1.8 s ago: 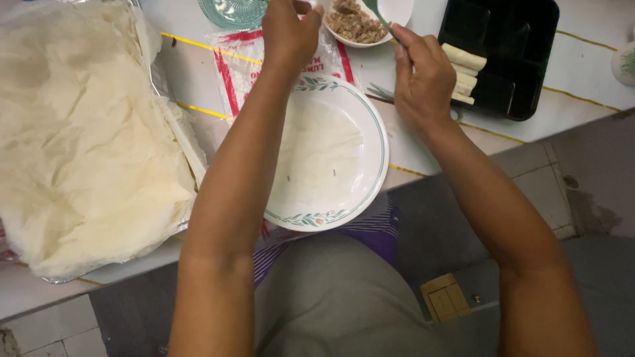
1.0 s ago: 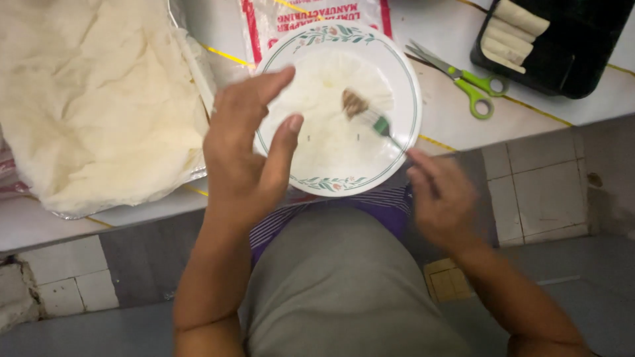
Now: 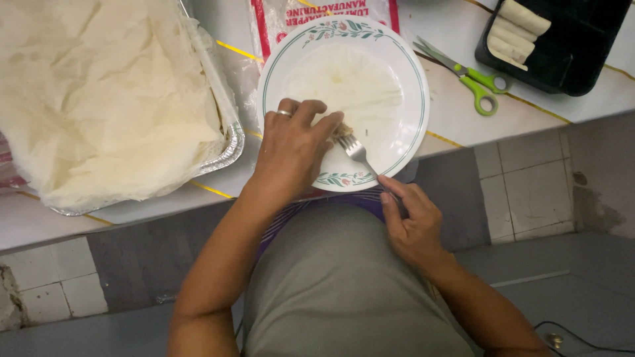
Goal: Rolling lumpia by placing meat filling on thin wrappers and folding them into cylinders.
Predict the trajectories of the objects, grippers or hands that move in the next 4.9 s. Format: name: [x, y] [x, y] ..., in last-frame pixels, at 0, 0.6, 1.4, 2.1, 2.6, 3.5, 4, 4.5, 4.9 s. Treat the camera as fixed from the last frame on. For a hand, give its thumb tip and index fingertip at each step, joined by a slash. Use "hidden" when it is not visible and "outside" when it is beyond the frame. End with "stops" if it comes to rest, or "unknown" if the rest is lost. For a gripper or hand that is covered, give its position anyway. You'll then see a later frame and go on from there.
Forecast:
metal fork: [367, 167] [374, 165] [410, 157] [413, 130] outside hidden hidden hidden hidden
forkful of meat filling: [342, 130] [337, 133] [345, 131] [344, 134] [343, 134] [342, 134] [334, 132] [331, 130] [325, 133]
left hand: [324, 143]/[340, 120] [328, 137]/[333, 128] [335, 132]/[338, 129] [334, 141]/[336, 128] [338, 142]/[332, 130] [328, 146]/[329, 120] [318, 147]/[320, 123] stops
right hand: [386, 194]/[378, 177] [395, 185]/[387, 174] [434, 177]/[427, 167] [441, 155]/[440, 138] outside [398, 71]/[411, 37] [335, 136]/[331, 124] [330, 138]/[328, 121] [328, 134]/[328, 125]

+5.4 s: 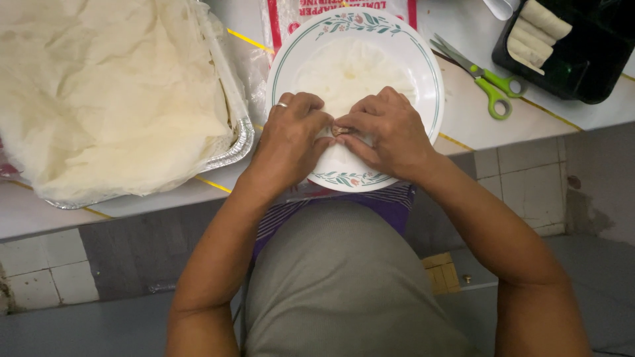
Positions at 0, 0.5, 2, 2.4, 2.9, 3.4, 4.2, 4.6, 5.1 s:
right hand: [342, 134]/[341, 122] [343, 139]/[341, 118] [349, 135]/[347, 121] [351, 137]/[349, 123] [347, 135]/[339, 124] [350, 134]/[348, 124] [355, 137]/[352, 125] stops

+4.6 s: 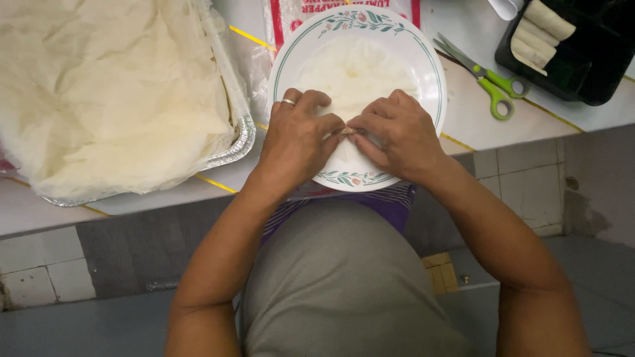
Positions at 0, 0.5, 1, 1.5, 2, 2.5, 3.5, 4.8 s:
left hand: [337, 134]/[339, 128] [335, 133]/[340, 127] [337, 132]/[339, 127] [341, 136]/[342, 127] [340, 131]/[345, 127] [341, 133]/[346, 127] [342, 135]/[348, 119] [327, 143]/[334, 119]
right hand: [354, 133]/[352, 124] [358, 136]/[356, 124] [353, 132]/[349, 123] [357, 132]/[354, 121] [361, 134]/[358, 122] [356, 129]/[355, 121] [360, 136]/[359, 109] [350, 134]/[345, 125]

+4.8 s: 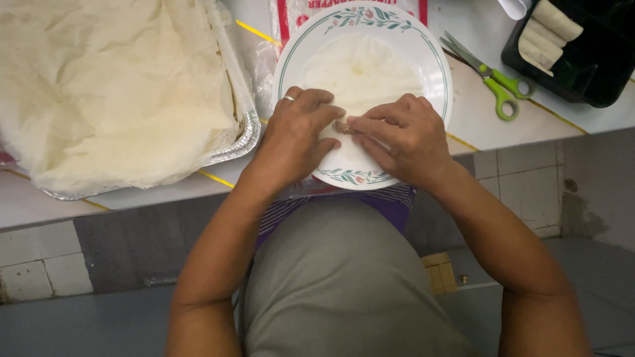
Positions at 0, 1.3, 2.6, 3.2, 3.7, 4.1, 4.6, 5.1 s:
left hand: [332, 140]/[340, 116] [331, 140]/[339, 121] [333, 143]/[336, 120] [338, 133]/[341, 127] [339, 130]/[342, 125] [339, 134]/[342, 127] [331, 141]/[338, 120] [341, 130]/[344, 125]
right hand: [357, 131]/[352, 122] [349, 129]/[346, 121] [361, 135]/[362, 118] [359, 131]/[355, 126] [355, 133]/[354, 125] [357, 134]/[354, 120] [366, 133]/[364, 113] [360, 132]/[357, 122]

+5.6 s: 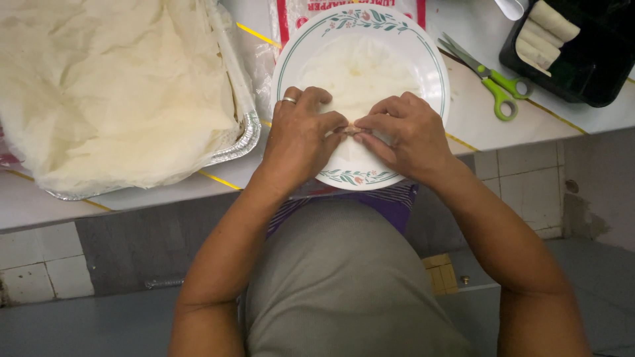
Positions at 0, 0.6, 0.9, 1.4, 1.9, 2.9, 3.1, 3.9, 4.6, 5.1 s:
left hand: [339, 133]/[342, 127] [339, 133]/[342, 127] [338, 135]/[343, 127] [339, 135]/[342, 127] [334, 144]/[339, 117] [333, 136]/[338, 128] [334, 136]/[338, 124] [332, 143]/[339, 110] [336, 141]/[339, 109] [338, 136]/[341, 106]
right hand: [364, 132]/[360, 123] [363, 136]/[361, 118] [363, 134]/[360, 128] [363, 132]/[363, 128] [358, 128]/[358, 120] [373, 133]/[369, 122] [373, 131]/[369, 122] [361, 136]/[358, 117] outside outside

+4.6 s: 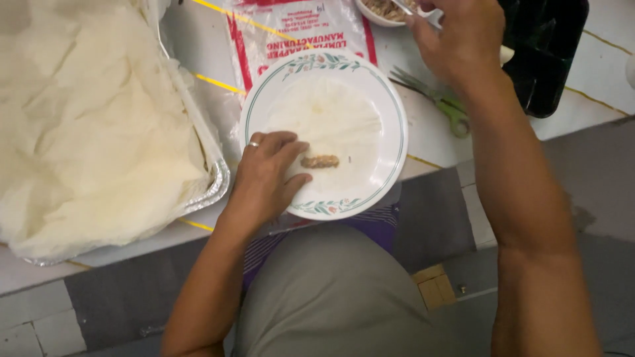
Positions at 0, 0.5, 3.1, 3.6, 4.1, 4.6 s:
metal fork: [410, 12] outside hidden [422, 52] stops
small pinch of meat filling: hidden hidden hidden hidden [382, 11] [345, 151]
right hand: [409, 20]/[421, 13] outside outside unknown

